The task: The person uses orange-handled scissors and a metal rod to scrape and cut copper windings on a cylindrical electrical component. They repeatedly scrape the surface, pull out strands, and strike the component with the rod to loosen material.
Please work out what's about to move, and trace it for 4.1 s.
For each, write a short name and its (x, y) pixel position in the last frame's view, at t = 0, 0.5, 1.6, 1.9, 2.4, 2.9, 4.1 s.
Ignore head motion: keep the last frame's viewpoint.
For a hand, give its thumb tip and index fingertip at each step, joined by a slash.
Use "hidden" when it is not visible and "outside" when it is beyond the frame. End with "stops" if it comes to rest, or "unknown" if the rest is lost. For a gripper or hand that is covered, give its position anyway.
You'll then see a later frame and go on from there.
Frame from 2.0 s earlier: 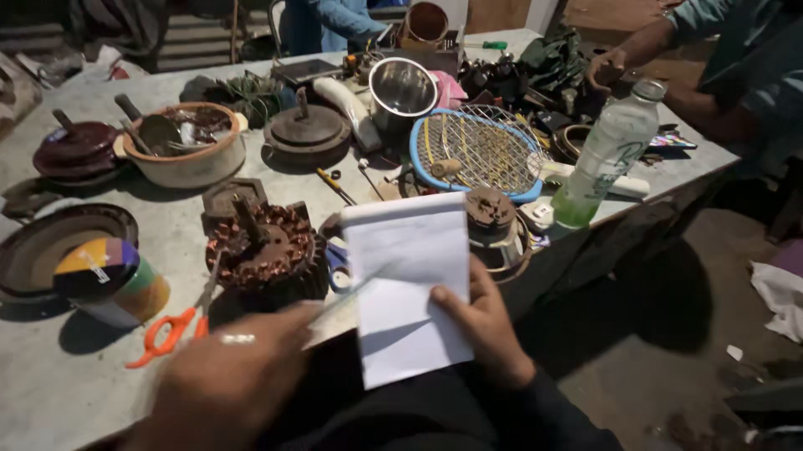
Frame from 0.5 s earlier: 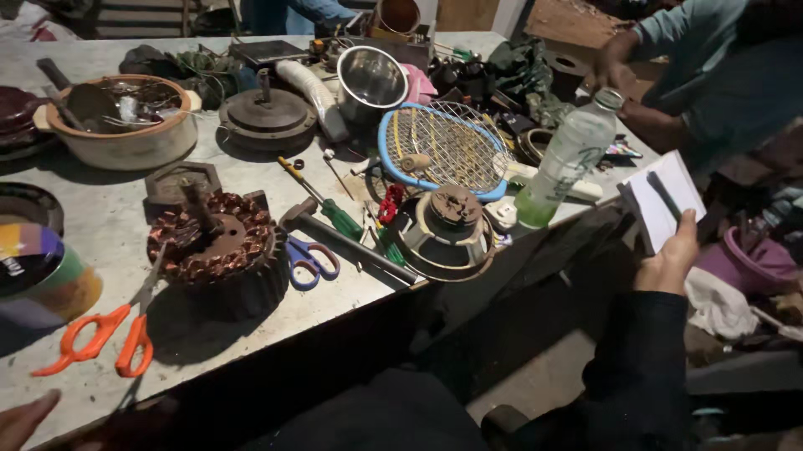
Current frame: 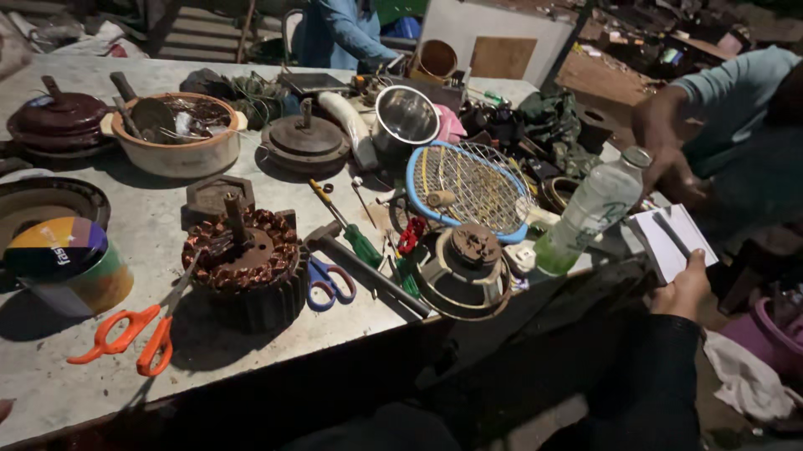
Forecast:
white paper notepad: (674, 243) (659, 222) hidden hidden hidden hidden hidden
dark green pen: (671, 234) (657, 215) hidden hidden hidden hidden hidden
orange-handled scissors: (153, 318) (153, 318) (164, 319) (152, 331) (162, 327) (164, 332) (141, 352)
right hand: (707, 243)/(688, 234) (679, 213)/(668, 213) (394, 302)/(393, 281) (377, 298)/(376, 274) (374, 292)/(368, 264) stops

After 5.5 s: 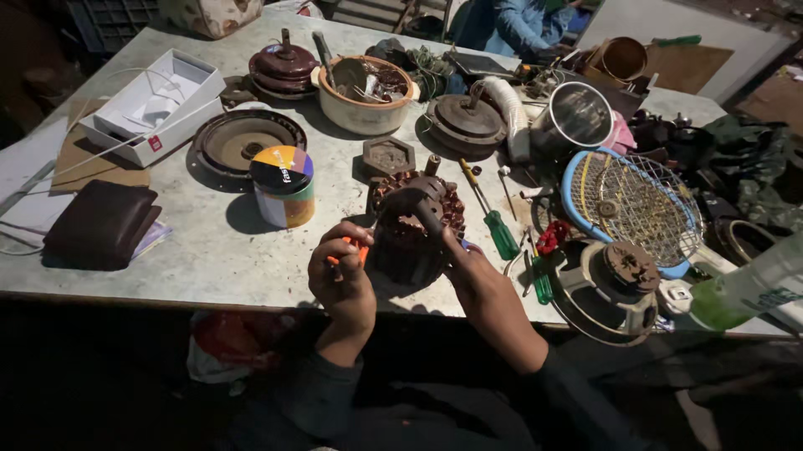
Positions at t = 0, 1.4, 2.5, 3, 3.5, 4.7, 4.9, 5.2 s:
orange-handled scissors: (355, 249) (367, 256) (373, 248) (371, 253) (373, 251) (368, 244) (365, 249) (365, 237)
metal claw hammer: (430, 220) (435, 202) (552, 126) (547, 130) (508, 176) (538, 118) (439, 209) (475, 207)
left hand: (357, 256)/(352, 251) (354, 273)/(360, 258) (350, 272)/(359, 257) (349, 274)/(353, 245) (352, 273)/(359, 244) (341, 259)/(355, 245) (340, 256)/(355, 244) (351, 241)/(352, 225)
right hand: (450, 275)/(447, 228) (477, 259)/(466, 207) (526, 225)/(541, 163) (509, 230)/(515, 185) (498, 237)/(501, 180) (528, 221)/(530, 169) (476, 261)/(467, 207) (494, 274)/(496, 220)

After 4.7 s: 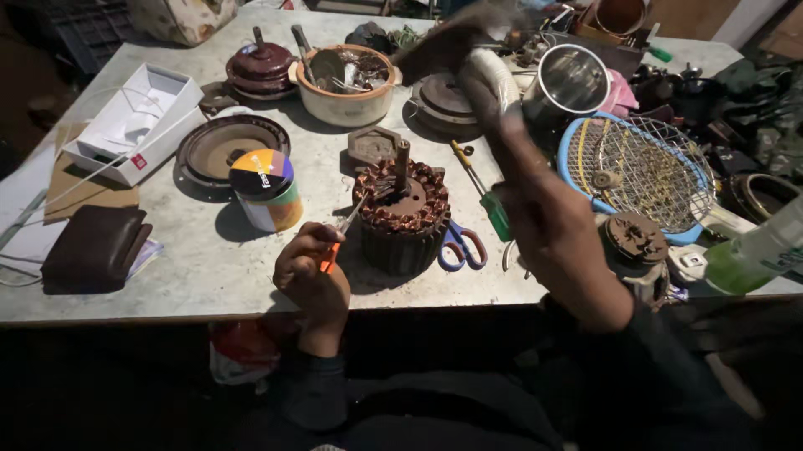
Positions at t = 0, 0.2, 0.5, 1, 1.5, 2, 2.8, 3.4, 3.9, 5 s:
orange-handled scissors: (334, 248) (331, 253) (331, 240) (319, 240) (329, 248) (325, 246) (298, 251) (306, 247) (276, 248) (302, 244)
metal claw hammer: (487, 98) (402, 205) (436, 199) (441, 218) (443, 218) (446, 214) (443, 213) (449, 209) (442, 215) (483, 209)
left hand: (303, 268)/(324, 249) (301, 264)/(323, 249) (314, 247)/(318, 229) (291, 234)/(288, 202) (300, 256)/(297, 227) (322, 255)/(304, 230) (300, 252)/(296, 246) (306, 259)/(295, 241) (297, 247)/(292, 236) (308, 246)/(294, 236)
right hand: (492, 206)/(484, 153) (447, 253)/(429, 199) (465, 265)/(457, 209) (468, 275)/(463, 228) (464, 276)/(464, 228) (468, 276)/(467, 228) (460, 276)/(458, 227) (457, 273)/(459, 224) (445, 280)/(448, 229) (490, 256)/(480, 220)

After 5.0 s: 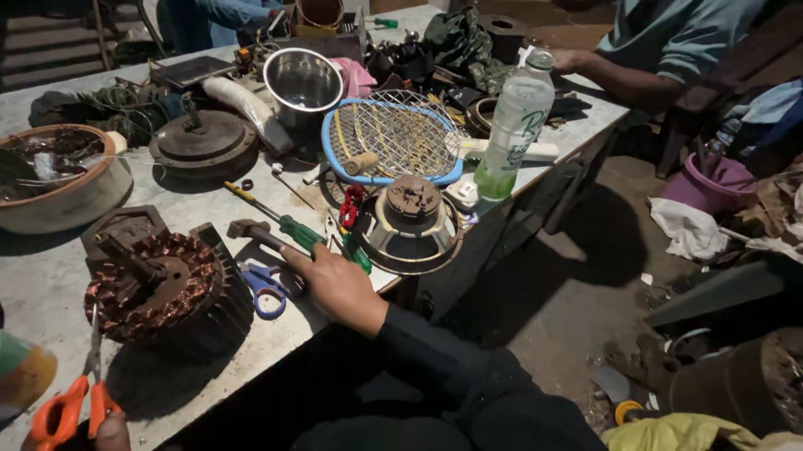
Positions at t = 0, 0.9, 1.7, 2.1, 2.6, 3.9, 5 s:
orange-handled scissors: (88, 388) (98, 377) (142, 376) (170, 386) (204, 379) outside (261, 391)
metal claw hammer: (271, 242) (281, 269) stops
cylindrical motor stator with copper windings: (161, 294) (161, 294) (172, 294) (174, 300) (170, 302) (173, 317) (174, 310)
left hand: (97, 386)/(68, 386) (121, 404)/(82, 396) (179, 402)/(137, 380) (133, 397)/(86, 377) (195, 369)/(169, 359) outside (247, 423)/(222, 401)
right hand: (313, 277)/(283, 249) (104, 258)/(106, 209) (66, 231)/(74, 247) (72, 247)/(78, 264) (72, 249)/(71, 260) (75, 261)/(85, 272) (276, 407)/(268, 385)

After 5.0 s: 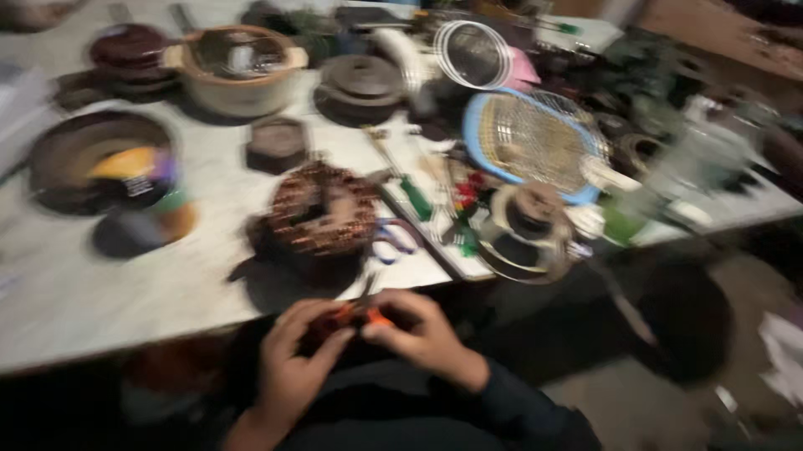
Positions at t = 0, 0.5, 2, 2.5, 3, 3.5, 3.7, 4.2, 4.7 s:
orange-handled scissors: (358, 313) (365, 320) (387, 314) (388, 329) (384, 309) (388, 301) (388, 296) (384, 290) (386, 287)
left hand: (346, 333)/(336, 306) (354, 335)/(351, 310) (370, 336)/(368, 340) (324, 324)/(322, 304) (283, 160)/(288, 130) (279, 165)/(314, 165) (283, 169)/(311, 165) (290, 172)/(308, 162) (296, 178)/(309, 163)
right hand: (368, 332)/(366, 311) (396, 321)/(381, 316) (392, 336)/(382, 306) (381, 357)/(367, 319) (379, 332)/(373, 310) (377, 322)/(374, 302) (376, 314)/(374, 297) (371, 308)/(369, 294) (376, 299)/(365, 293)

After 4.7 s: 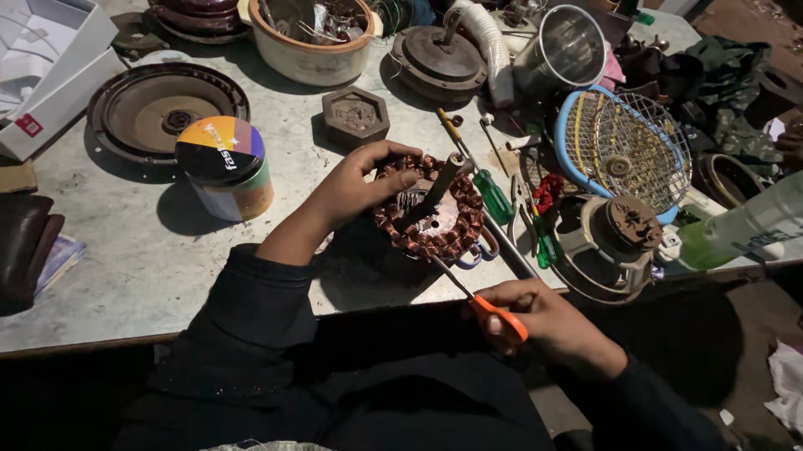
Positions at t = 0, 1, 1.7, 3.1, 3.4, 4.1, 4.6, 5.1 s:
orange-handled scissors: (483, 304) (485, 323) (478, 314) (514, 314) (510, 313) (493, 307) (488, 312) (478, 309)
cylindrical motor stator with copper windings: (427, 213) (426, 215) (425, 216) (426, 210) (425, 210) (396, 212) (400, 213) (421, 214)
left hand: (415, 179)/(419, 160) (402, 162)/(417, 157) (409, 172)/(418, 158) (404, 164)/(419, 159) (408, 165)/(420, 158) (383, 158)/(391, 156) (396, 168)/(401, 157) (413, 166)/(419, 154)
right hand: (487, 325)/(466, 311) (487, 354)/(480, 332) (482, 343)/(470, 315) (530, 343)/(497, 326) (518, 342)/(495, 320) (503, 335)/(487, 308) (496, 341)/(477, 304) (487, 340)/(464, 299)

